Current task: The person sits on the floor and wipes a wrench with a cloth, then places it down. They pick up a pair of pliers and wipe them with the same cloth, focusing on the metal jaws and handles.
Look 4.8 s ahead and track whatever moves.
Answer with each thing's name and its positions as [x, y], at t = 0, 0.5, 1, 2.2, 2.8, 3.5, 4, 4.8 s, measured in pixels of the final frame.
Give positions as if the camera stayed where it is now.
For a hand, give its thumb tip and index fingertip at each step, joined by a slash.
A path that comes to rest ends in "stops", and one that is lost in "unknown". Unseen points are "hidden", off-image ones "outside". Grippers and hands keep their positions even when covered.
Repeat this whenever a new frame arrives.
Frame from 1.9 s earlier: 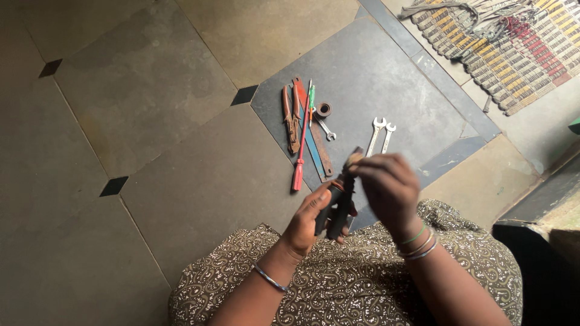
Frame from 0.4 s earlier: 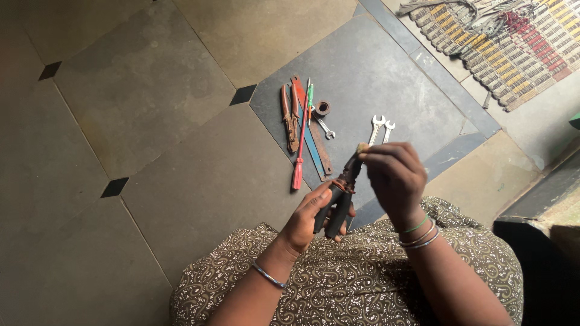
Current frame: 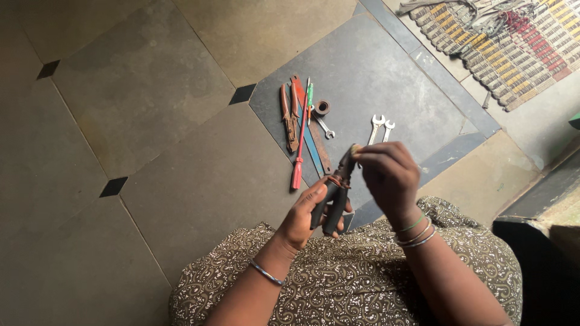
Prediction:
olive-green cloth rag: [359, 152] [348, 160] [351, 159] [366, 150] [364, 149] [343, 167] [360, 155] [343, 164]
left hand: [320, 185]/[343, 179] [301, 179]/[342, 176] [311, 179]/[345, 177] [340, 212]/[337, 184] [339, 211]/[337, 185] [334, 207]/[333, 183] [339, 209]/[336, 183] [336, 206]/[322, 178]
right hand: [361, 157]/[355, 157] [352, 164]/[353, 166] [356, 164]/[358, 165] [374, 155]/[373, 152] [372, 159]/[374, 157] [351, 172]/[354, 175] [365, 163]/[368, 161] [349, 170]/[348, 172]

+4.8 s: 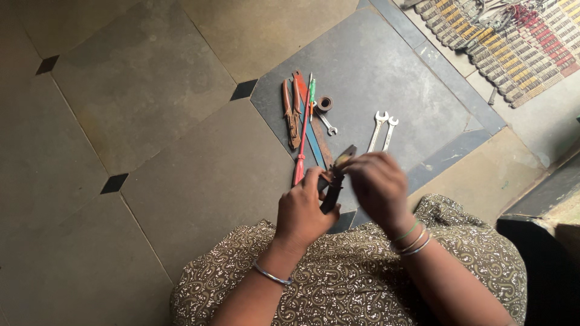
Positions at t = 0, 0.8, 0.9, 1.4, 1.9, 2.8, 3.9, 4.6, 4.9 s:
olive-green cloth rag: [344, 162] [345, 163] [332, 171] [332, 170] [330, 169] [342, 161] [332, 168] [355, 153] [360, 179]
right hand: [350, 167]/[349, 169] [344, 167]/[350, 175] [332, 180]/[339, 184] [333, 178]/[337, 183] [333, 177]/[339, 182] [345, 166]/[347, 172] [334, 176]/[336, 177] [353, 157]/[357, 155] [358, 160]/[349, 151]

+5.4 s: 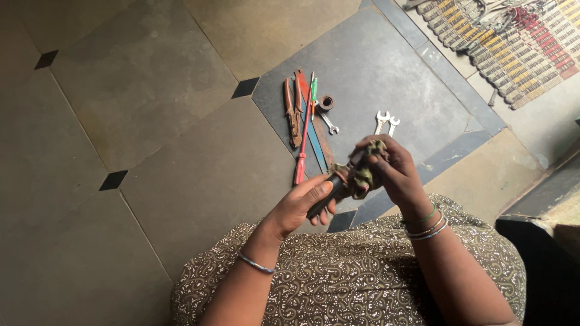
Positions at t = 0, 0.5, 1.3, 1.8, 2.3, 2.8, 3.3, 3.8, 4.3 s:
black-handled pliers: [337, 181] [335, 169] [333, 170] [331, 168] [339, 171] [334, 168] [331, 166] [327, 161] [328, 161]
olive-green cloth rag: [364, 170] [362, 145] [345, 154] [342, 154] [357, 141] [343, 155] [341, 154] [319, 184] [323, 190]
left hand: [328, 185]/[341, 180] [336, 188]/[325, 176] [336, 187]/[324, 174] [337, 186]/[323, 172] [339, 210]/[332, 174] [336, 209]/[332, 167] [336, 206]/[328, 164] [334, 203]/[324, 161] [337, 211]/[326, 154]
right hand: [369, 156]/[362, 146] [361, 152]/[360, 143] [350, 165]/[342, 161] [349, 168]/[341, 162] [365, 153]/[357, 142] [357, 176]/[343, 163] [355, 175]/[341, 160] [331, 195]/[320, 188] [338, 204]/[322, 197]

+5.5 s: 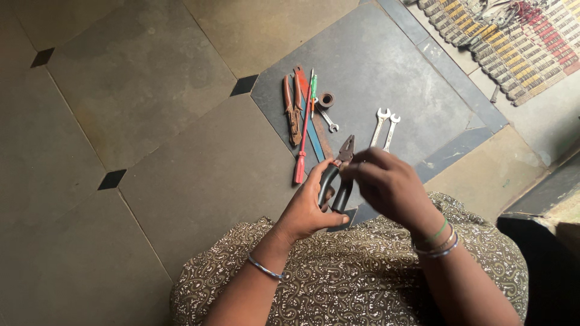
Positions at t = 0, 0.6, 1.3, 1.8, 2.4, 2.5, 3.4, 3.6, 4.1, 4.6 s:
black-handled pliers: [340, 172] [329, 163] [334, 170] [332, 164] [334, 165] [330, 163] [334, 166] [330, 163] [333, 166] [329, 163]
olive-green cloth rag: [346, 168] [372, 168] [391, 169] [341, 160] [389, 164] [372, 172] [390, 153] [379, 165] [386, 159] [336, 160]
left hand: [346, 220]/[333, 161] [335, 212]/[323, 151] [340, 216]/[327, 157] [339, 209]/[322, 148] [338, 209]/[324, 150] [334, 205]/[320, 145] [334, 210]/[323, 151] [331, 207]/[319, 146] [333, 210]/[321, 149] [340, 210]/[320, 147]
right hand: [357, 180]/[343, 176] [339, 195]/[326, 187] [349, 198]/[332, 192] [348, 173]/[338, 172] [349, 185]/[333, 180] [344, 203]/[327, 199] [352, 178]/[337, 175] [344, 194]/[329, 189] [349, 182]/[333, 175] [348, 173]/[333, 168]

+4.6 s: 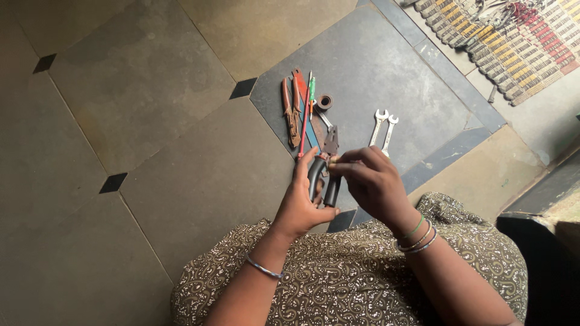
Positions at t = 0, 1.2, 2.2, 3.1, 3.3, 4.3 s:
olive-green cloth rag: [334, 161] [343, 155] [346, 161] [341, 167] [342, 167] [394, 158]
left hand: [339, 211]/[319, 149] [311, 198]/[338, 158] [319, 205]/[338, 159] [350, 218]/[327, 149] stops
right hand: [347, 174]/[332, 169] [350, 178]/[340, 159] [353, 175]/[347, 164] [348, 184]/[337, 180] stops

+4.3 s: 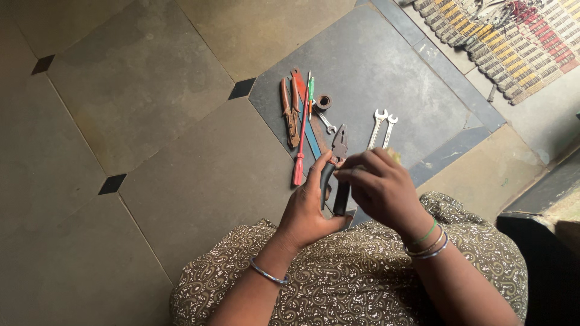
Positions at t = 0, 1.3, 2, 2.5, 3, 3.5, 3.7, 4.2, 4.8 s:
black-handled pliers: [337, 167] [329, 159] [329, 161] [335, 175] [346, 178] [330, 172] [313, 166] [327, 173] [326, 174]
olive-green cloth rag: [393, 157] [337, 174] [330, 181] [348, 183] [363, 186] [347, 209] [362, 181] [363, 171] [338, 170]
left hand: [349, 219]/[327, 149] [340, 213]/[322, 147] [325, 202]/[326, 153] [328, 200]/[337, 164] [344, 207]/[340, 160] [330, 175]/[325, 164] [317, 169]/[313, 165] [331, 179]/[328, 160] [314, 177]/[327, 174]
right hand: [349, 184]/[337, 178] [345, 191]/[333, 181] [333, 200]/[325, 188] [339, 180]/[334, 161] [373, 162]/[369, 149] [351, 169]/[342, 156] [377, 162]/[364, 136] [361, 164]/[359, 151] [351, 172]/[340, 167]

